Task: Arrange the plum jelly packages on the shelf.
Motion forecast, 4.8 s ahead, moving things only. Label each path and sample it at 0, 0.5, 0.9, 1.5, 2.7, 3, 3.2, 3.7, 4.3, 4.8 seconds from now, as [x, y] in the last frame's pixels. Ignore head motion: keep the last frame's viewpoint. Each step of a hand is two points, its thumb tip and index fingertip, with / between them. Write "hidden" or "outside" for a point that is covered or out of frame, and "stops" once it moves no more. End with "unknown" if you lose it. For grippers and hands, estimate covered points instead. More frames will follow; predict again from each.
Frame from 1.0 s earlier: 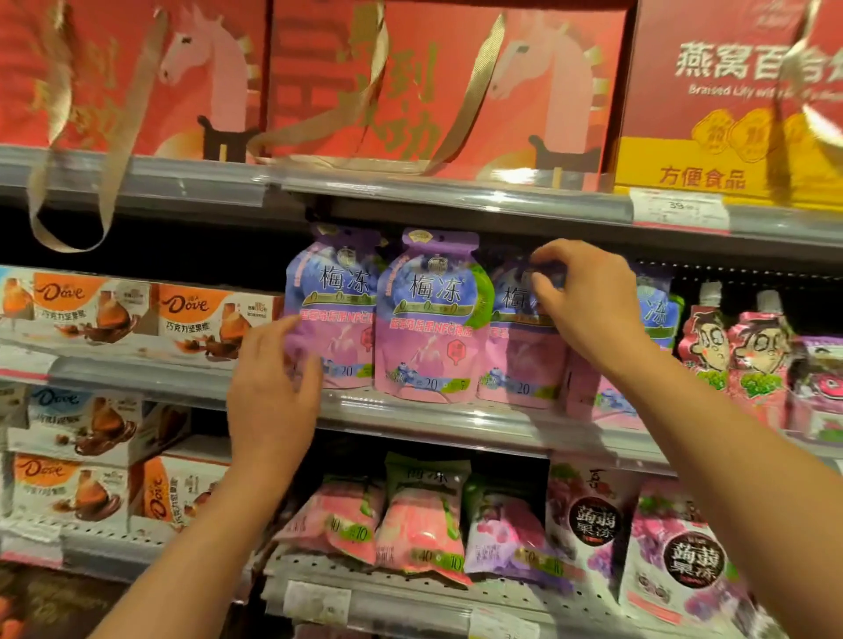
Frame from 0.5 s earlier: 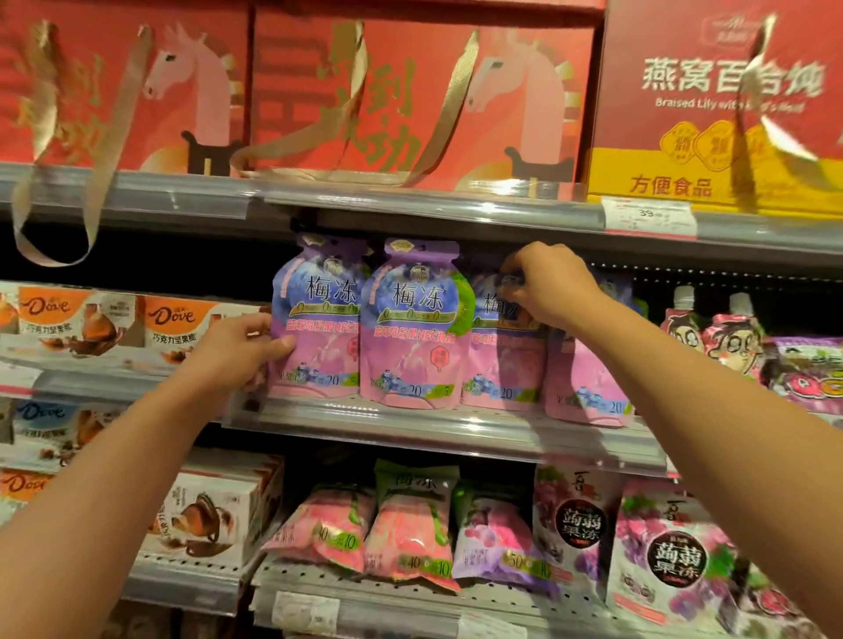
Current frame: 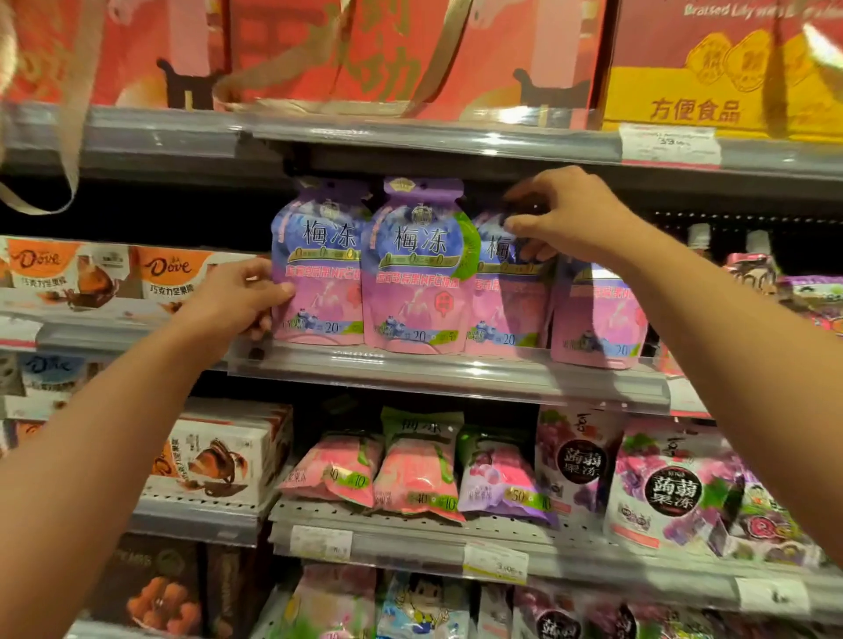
blue cartoon candy bag: [424, 609] [424, 609] [424, 609] [421, 618] outside outside outside outside outside outside
left hand: [291, 290]/[291, 288] [319, 420]/[315, 387] [372, 617]/[366, 548] [373, 621]/[367, 549] outside outside outside outside outside outside
right hand: [511, 222]/[508, 199] [520, 373]/[513, 367] outside [447, 636]/[461, 635] outside outside outside outside outside outside

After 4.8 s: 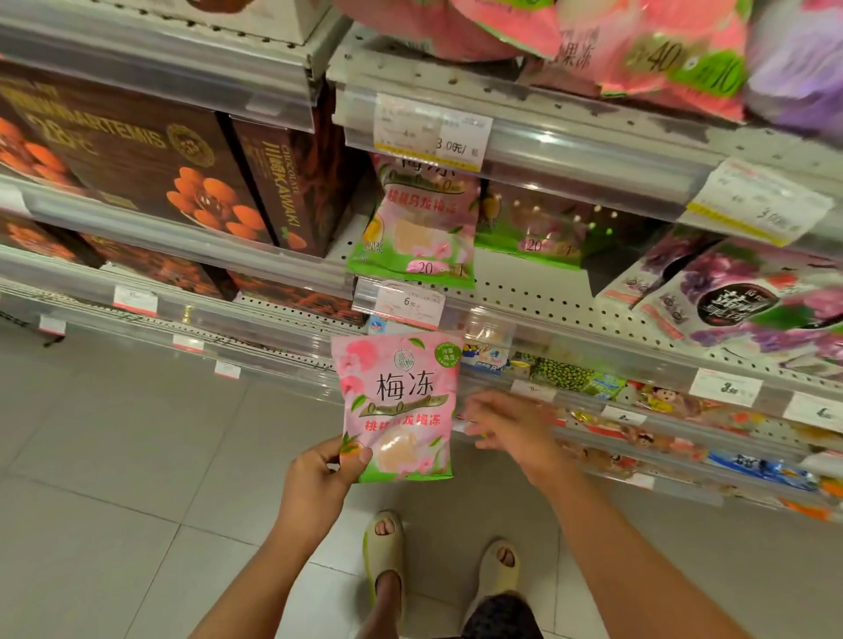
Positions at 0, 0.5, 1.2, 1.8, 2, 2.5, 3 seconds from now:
pink and green plum jelly bag: [399, 404] [512, 392] [541, 257] [514, 270] [514, 268] [523, 270] [518, 265]
pink and green plum jelly bag: [419, 223] [419, 223] [414, 235] [424, 238] [418, 241] [421, 244] [409, 237]
left hand: [370, 450]/[378, 444] [448, 430]/[449, 424] [436, 325]/[432, 273] [398, 218]/[378, 193] [399, 194]/[392, 197] [405, 207]/[392, 205] [440, 294]/[449, 262]
right hand: [470, 407]/[465, 403] [522, 415]/[519, 412] [574, 243]/[583, 278] [529, 289]/[576, 272] [537, 289]/[580, 267] [549, 290]/[605, 238] [524, 304]/[533, 256]

